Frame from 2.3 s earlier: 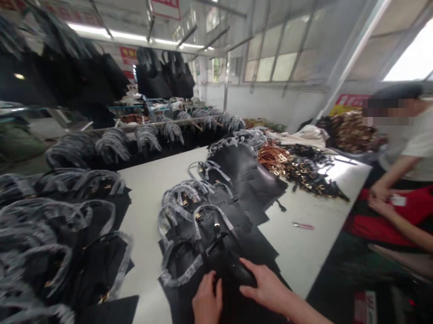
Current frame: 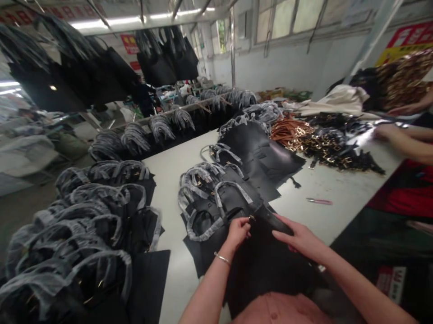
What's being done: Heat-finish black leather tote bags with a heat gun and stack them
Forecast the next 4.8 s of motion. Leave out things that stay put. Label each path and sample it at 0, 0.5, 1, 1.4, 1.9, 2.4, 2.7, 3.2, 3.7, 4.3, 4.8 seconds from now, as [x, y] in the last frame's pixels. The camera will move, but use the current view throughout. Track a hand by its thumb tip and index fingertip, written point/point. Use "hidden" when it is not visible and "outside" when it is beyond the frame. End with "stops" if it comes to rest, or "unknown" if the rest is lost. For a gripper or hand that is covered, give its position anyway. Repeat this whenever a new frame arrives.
black heat gun with hose: [276, 224] [266, 229] [270, 239] [270, 248] [264, 245] [256, 244] [250, 252] [248, 254] [239, 250] [222, 236] [221, 227]
black leather tote bag: [260, 257] [252, 258] [251, 259] [250, 260] [250, 259] [244, 252] [244, 252] [243, 252] [233, 258] stops
left hand: [251, 226]/[255, 223] [250, 228]/[253, 224] [247, 242]/[250, 249] [245, 245]/[241, 241] [249, 244]/[246, 237] [203, 235]/[208, 224] [205, 236]/[209, 233] [211, 235]/[208, 238] [205, 241]/[201, 237] [210, 240]/[209, 234] [215, 241]/[213, 232]
right hand: [271, 232]/[269, 215] [267, 237]/[265, 221] [269, 247]/[269, 230] [269, 258]/[265, 241] [260, 250]/[258, 237] [257, 253]/[254, 235] [253, 263]/[247, 243] [252, 267]/[246, 244] [242, 260]/[237, 240] [218, 242]/[217, 228] [221, 237]/[221, 223]

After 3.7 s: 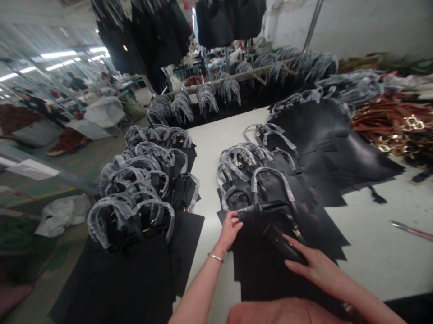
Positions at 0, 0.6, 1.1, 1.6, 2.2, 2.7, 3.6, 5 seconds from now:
black heat gun with hose: [285, 248] [270, 227] [270, 217] [272, 225] [273, 228] [325, 227] [360, 261] [303, 245]
black leather tote bag: [276, 252] [275, 255] [279, 254] [279, 256] [280, 257] [293, 253] [284, 261] [278, 256]
left hand: [244, 223]/[239, 216] [253, 225]/[251, 218] [259, 229]/[257, 218] [257, 227]/[252, 218] [261, 230]/[258, 222] [261, 227]/[258, 218] [286, 249]/[292, 240] [291, 263]/[291, 260]
right hand: [289, 260]/[282, 236] [267, 232]/[263, 216] [271, 228]/[268, 212] [270, 233]/[267, 216] [273, 235]/[270, 218] [321, 235]/[318, 218] [356, 267]/[351, 249] [301, 251]/[296, 233]

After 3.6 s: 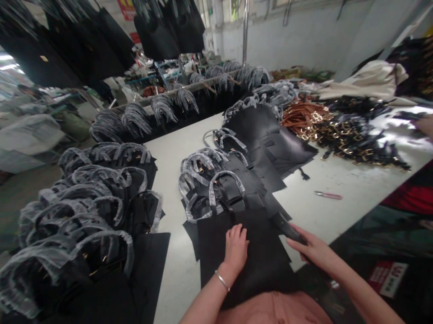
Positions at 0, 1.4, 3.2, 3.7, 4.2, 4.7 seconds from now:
black heat gun with hose: [291, 231] [255, 232] [208, 241] [232, 234] [254, 228] [270, 234]
black leather tote bag: [242, 252] [236, 250] hidden [216, 243] [213, 257] [170, 288]
left hand: [245, 240]/[248, 230] [251, 251]/[251, 248] unknown
right hand: [287, 237]/[287, 223] [252, 238]/[250, 223] [208, 250]/[205, 231] unknown

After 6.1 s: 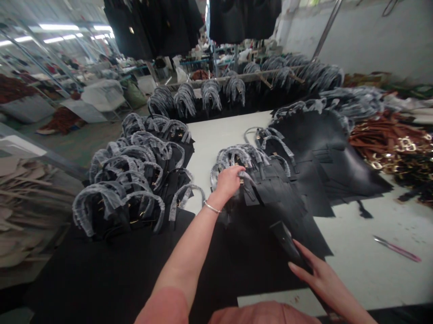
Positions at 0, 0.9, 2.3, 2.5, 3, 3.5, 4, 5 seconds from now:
black heat gun with hose: [292, 249] [282, 250] [275, 231] [273, 240] [272, 239] [284, 252] [286, 252] [274, 239]
black leather tote bag: [254, 243] [243, 238] [264, 260] [264, 263] [264, 262] [265, 263] [270, 267] [270, 267]
left hand: [239, 179]/[247, 174] [243, 192]/[246, 196] [257, 235]/[257, 226] [258, 237]/[259, 226] [256, 244]/[257, 231] [263, 244]/[260, 235] [271, 249]/[275, 238] [247, 244]/[251, 234]
right hand: [293, 262]/[294, 242] [282, 261]/[282, 241] [276, 240]/[271, 230] [277, 248]/[270, 238] [275, 247]/[272, 235] [284, 260]/[280, 245] [288, 256]/[282, 244] [268, 240]/[269, 232]

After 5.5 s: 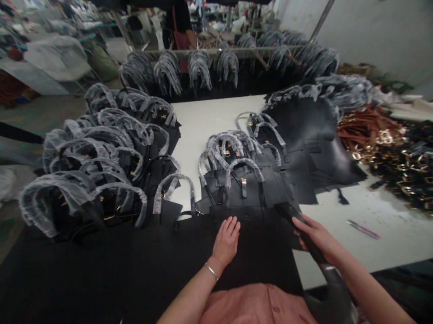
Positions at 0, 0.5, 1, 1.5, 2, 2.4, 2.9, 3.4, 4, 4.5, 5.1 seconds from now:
black heat gun with hose: [296, 221] [300, 220] [283, 226] [287, 218] [275, 226] [275, 223] [254, 220] [247, 214] [255, 209] [256, 219] [258, 216]
black leather tote bag: [256, 252] [256, 252] [256, 252] [261, 251] [276, 255] [275, 254] [275, 251] [274, 249] stops
left hand: [236, 234]/[241, 223] [236, 234]/[241, 224] [236, 234]/[242, 223] [246, 234]/[248, 222] [263, 246]/[264, 233] [263, 245]/[265, 233] [263, 245]/[266, 239] [263, 244]/[266, 241] [262, 244]/[265, 235] stops
right hand: [289, 219]/[288, 217] [292, 217]/[291, 219] [276, 223]/[274, 218] [282, 220]/[282, 210] [268, 223]/[263, 219] [267, 221]/[263, 217] [249, 220]/[246, 215] [244, 218]/[243, 213] [250, 212]/[250, 203] [251, 222]/[250, 212] [252, 220]/[253, 208]

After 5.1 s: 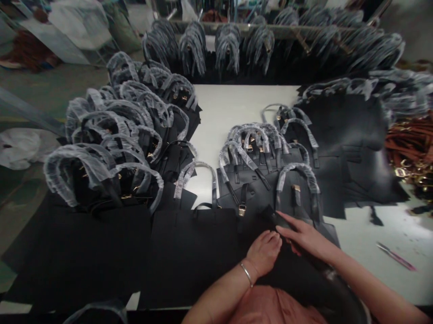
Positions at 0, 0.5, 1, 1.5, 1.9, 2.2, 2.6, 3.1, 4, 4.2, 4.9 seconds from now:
black heat gun with hose: [281, 222] [284, 207] [302, 225] [300, 227] [337, 249] [317, 249] [333, 230] [416, 308] [320, 247] [316, 233] [324, 232]
black leather tote bag: [291, 257] [290, 259] [291, 259] [290, 259] [296, 263] [293, 261] [286, 257] [312, 260] [281, 246] [280, 242] [283, 245]
left hand: [278, 250]/[283, 242] [278, 250]/[283, 241] [278, 249]/[284, 240] [279, 249]/[285, 240] [271, 221]/[270, 207] [272, 222]/[267, 211] [273, 222]/[267, 217] [328, 207]/[313, 185] [276, 242]/[282, 230] [277, 242]/[281, 230] [286, 252]/[286, 235]
right hand: [277, 226]/[275, 212] [279, 209]/[280, 198] [296, 223]/[292, 214] [295, 224]/[290, 214] [339, 253]/[332, 234] [315, 249]/[310, 232] [333, 229]/[332, 216] [414, 311]/[413, 294] [321, 246]/[314, 233] [318, 235]/[310, 224] [324, 233]/[319, 220]

